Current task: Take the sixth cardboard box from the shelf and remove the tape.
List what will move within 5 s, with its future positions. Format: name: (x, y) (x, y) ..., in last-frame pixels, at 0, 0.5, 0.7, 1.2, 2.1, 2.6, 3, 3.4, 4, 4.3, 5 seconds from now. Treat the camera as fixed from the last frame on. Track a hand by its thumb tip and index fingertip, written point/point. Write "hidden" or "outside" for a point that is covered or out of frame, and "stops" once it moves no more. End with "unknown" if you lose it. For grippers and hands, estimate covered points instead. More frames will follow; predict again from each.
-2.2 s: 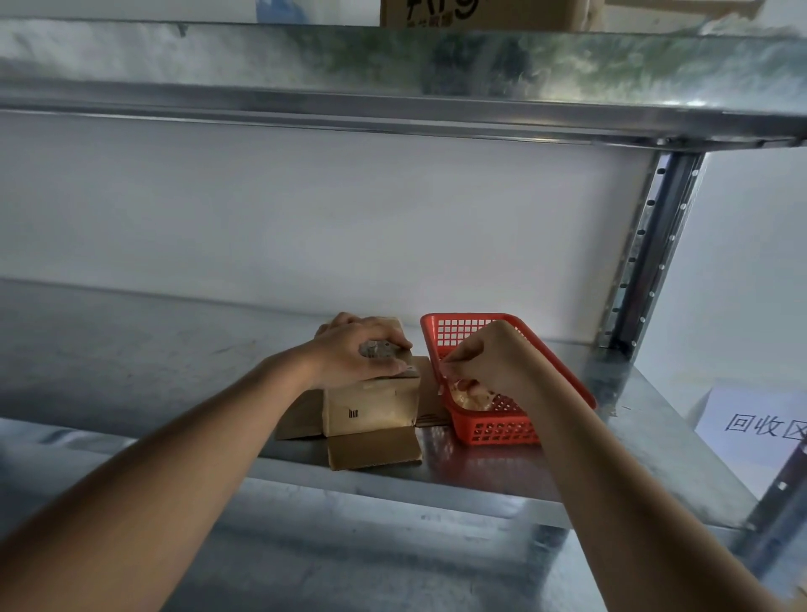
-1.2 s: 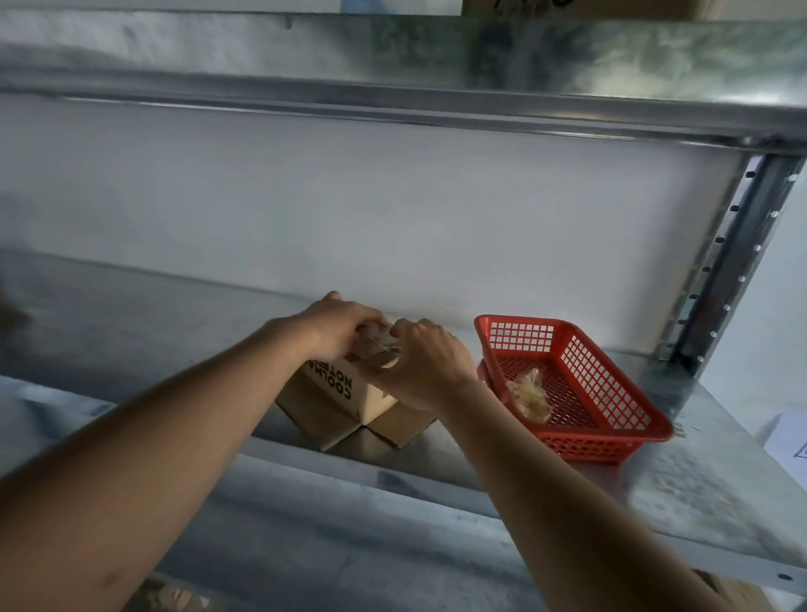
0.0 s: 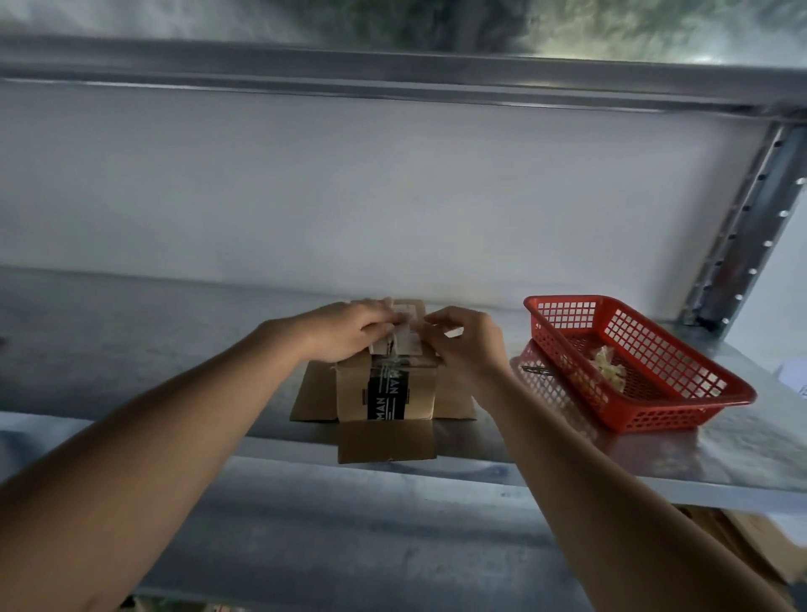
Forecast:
small scrap of clear tape: (406, 348) (423, 354) (443, 346) (439, 347) (432, 349) (425, 346) (426, 347) (431, 352) (448, 349) (425, 347) (440, 349)
left hand: (390, 326)/(407, 312) (399, 319)/(409, 312) (405, 317)/(409, 307) (398, 316)/(406, 306) (398, 318)/(405, 308) (422, 340)/(405, 312) (426, 342)/(405, 309) (428, 344)/(408, 311) (423, 348)/(408, 314) (425, 346)/(409, 313) (434, 338)/(416, 323)
right hand: (417, 317)/(423, 321) (432, 376)/(432, 340) (457, 366)/(445, 331) (390, 384)/(384, 378) (446, 337)/(443, 343) (430, 357)/(416, 342) (421, 364)/(433, 343) (428, 359)/(434, 369) (464, 342)/(465, 350) (453, 358)/(429, 361) (443, 357)/(449, 348)

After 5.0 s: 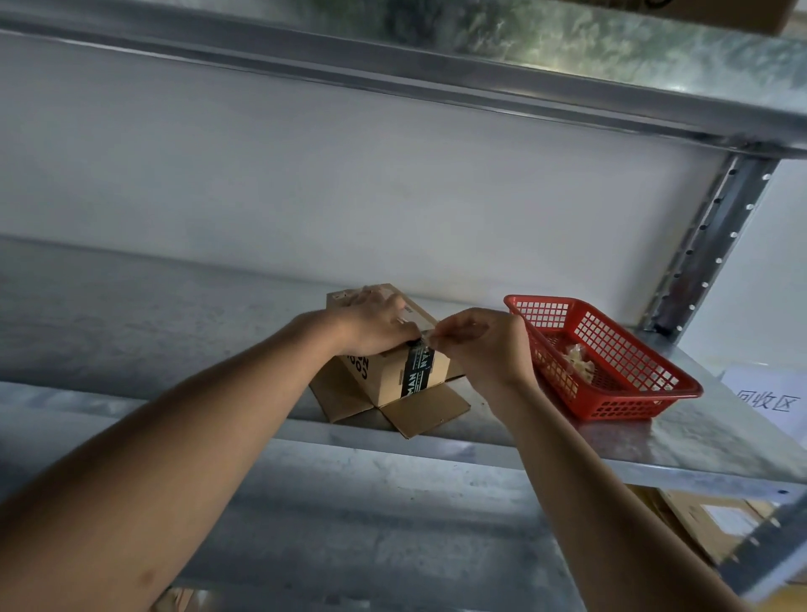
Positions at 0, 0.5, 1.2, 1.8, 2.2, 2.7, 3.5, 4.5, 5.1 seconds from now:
small brown COOLMAN cardboard box: (385, 357) (384, 359) (383, 358) (386, 358) (384, 359) (385, 358) (451, 368) (470, 379) (417, 365)
small scrap of clear tape: (427, 337) (442, 330) (438, 334) (454, 343) (446, 338) (445, 337) (530, 323) (578, 361) (578, 361)
left hand: (422, 327)/(404, 312) (425, 329)/(399, 306) (436, 332)/(400, 304) (435, 334)/(402, 319) (434, 336)/(404, 315) (434, 335)/(404, 314) (498, 347)/(466, 332) (471, 334)/(468, 344) (419, 327)/(413, 332)
right hand: (431, 344)/(438, 335) (456, 334)/(446, 320) (439, 335)/(446, 339) (467, 338)/(465, 339) (458, 338)/(445, 339) (445, 342)/(452, 329) (539, 325)/(535, 310) (502, 361)/(498, 354) (455, 342)/(457, 340)

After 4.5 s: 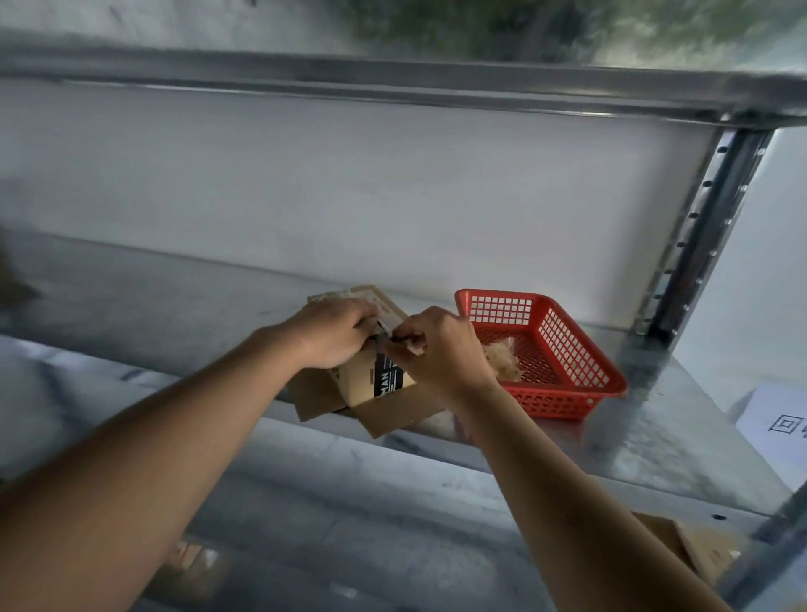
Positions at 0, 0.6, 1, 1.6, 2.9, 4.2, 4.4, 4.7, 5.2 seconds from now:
small brown COOLMAN cardboard box: (366, 360) (327, 345) (320, 344) (311, 343) (287, 338) stops
strip of clear tape: (382, 328) (382, 328) (382, 328) (382, 328) (382, 328) (326, 321) (327, 318) (320, 315) (320, 310)
left hand: (375, 317)/(381, 328) (332, 310)/(335, 317) (330, 309)/(335, 307) (327, 316)/(325, 307) (284, 295)/(291, 300) (291, 296)/(295, 295) (293, 301)/(297, 292) (294, 304)/(294, 297) (295, 297)/(290, 300)
right hand: (386, 342)/(391, 336) (359, 324)/(367, 323) (354, 315)/(362, 314) (347, 306)/(353, 310) (320, 303)/(331, 280) (310, 306)/(313, 300) (322, 301)/(318, 294) (310, 310)/(315, 295) (330, 293)/(329, 301)

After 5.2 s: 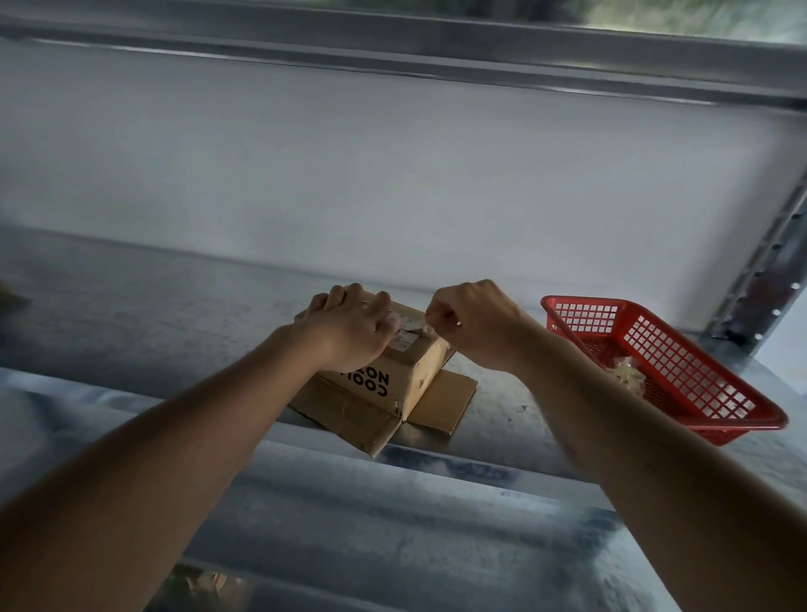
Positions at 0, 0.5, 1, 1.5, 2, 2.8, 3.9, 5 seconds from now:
small brown COOLMAN cardboard box: (382, 367) (381, 366) (378, 366) (377, 366) (365, 349) (396, 353) (398, 359) (394, 352)
strip of clear tape: (416, 329) (416, 325) (408, 322) (395, 309) (382, 302) (382, 302) (382, 296) (406, 295)
left hand: (389, 317)/(376, 318) (407, 316)/(416, 307) (396, 309)/(410, 301) (397, 324)/(403, 303) (367, 301)/(347, 318) (375, 324)/(391, 302) (387, 325)/(400, 299) (402, 308)/(397, 311)
right hand: (437, 312)/(433, 321) (439, 320)/(431, 322) (422, 309)/(423, 310) (416, 288)/(416, 289) (407, 307)/(412, 324) (482, 294)/(479, 287) (400, 309)/(391, 299) (437, 319)/(406, 307)

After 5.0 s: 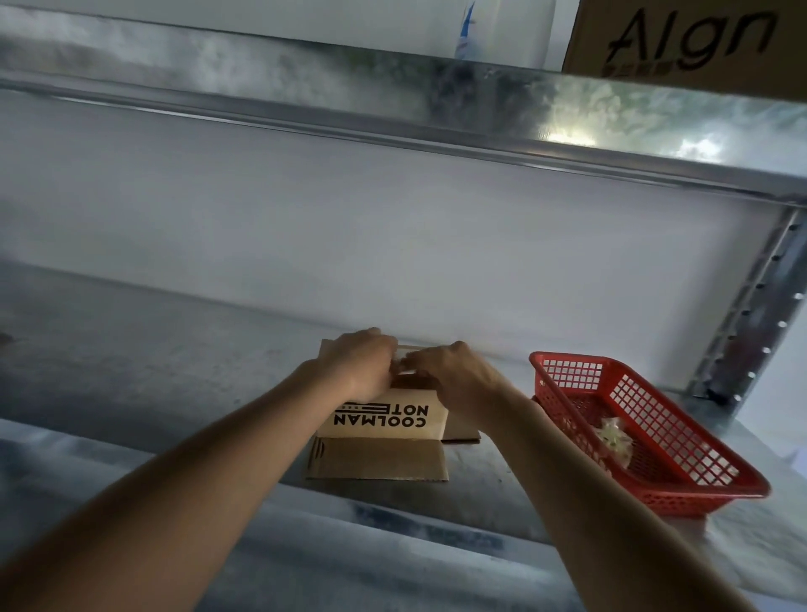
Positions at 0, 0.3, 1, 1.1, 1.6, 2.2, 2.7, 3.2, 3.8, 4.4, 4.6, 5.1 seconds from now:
small brown COOLMAN cardboard box: (385, 406) (382, 403) (376, 402) (376, 402) (376, 403) (382, 405) (383, 404) (379, 400) (378, 398) (379, 400) (379, 398) (430, 411)
strip of clear tape: (402, 361) (399, 359) (403, 361) (410, 358) (436, 369) (467, 387) (449, 377) (444, 376) (452, 393) (472, 364) (467, 350) (524, 363)
left hand: (395, 363)/(389, 366) (394, 361)/(387, 367) (387, 360)/(389, 359) (387, 358)/(389, 356) (387, 359)/(391, 353) (382, 356)/(398, 352) (385, 357)/(397, 352) (421, 359)/(409, 357) (418, 353)/(412, 361) (417, 357)/(412, 360) (416, 353)/(410, 356) (478, 367)/(462, 358)
right hand: (428, 375)/(398, 361) (404, 357)/(409, 332) (431, 360)/(408, 345) (446, 356)/(422, 345) (483, 362)/(455, 360) (490, 378)/(472, 378) (462, 372)/(449, 369) (443, 369)/(443, 379) (454, 394)/(453, 405) (483, 350)/(483, 347) (467, 348)/(462, 339) (523, 365)/(520, 356)

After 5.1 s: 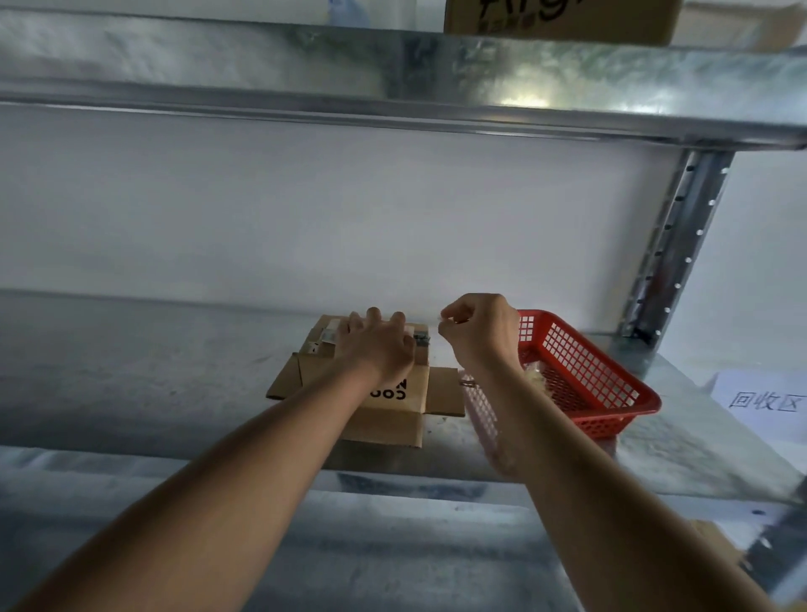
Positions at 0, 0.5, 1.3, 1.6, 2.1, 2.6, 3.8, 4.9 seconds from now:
small brown COOLMAN cardboard box: (367, 379) (390, 390) (362, 389) (332, 385) (304, 388) (308, 388) (335, 383) (326, 405)
strip of clear tape: (443, 321) (477, 343) (530, 380) stops
left hand: (406, 331)/(395, 325) (446, 347)/(417, 339) (345, 381)/(305, 342) (308, 365)/(272, 339) (241, 345)/(259, 381) (280, 389)/(268, 358) (281, 364)/(273, 343) (273, 398)/(264, 363)
right hand: (446, 324)/(442, 315) (520, 365)/(528, 355) (433, 353)/(428, 334) (394, 341)/(393, 331) (336, 336)/(343, 342) (321, 334)/(347, 309) (381, 346)/(410, 333) (374, 395)/(401, 372)

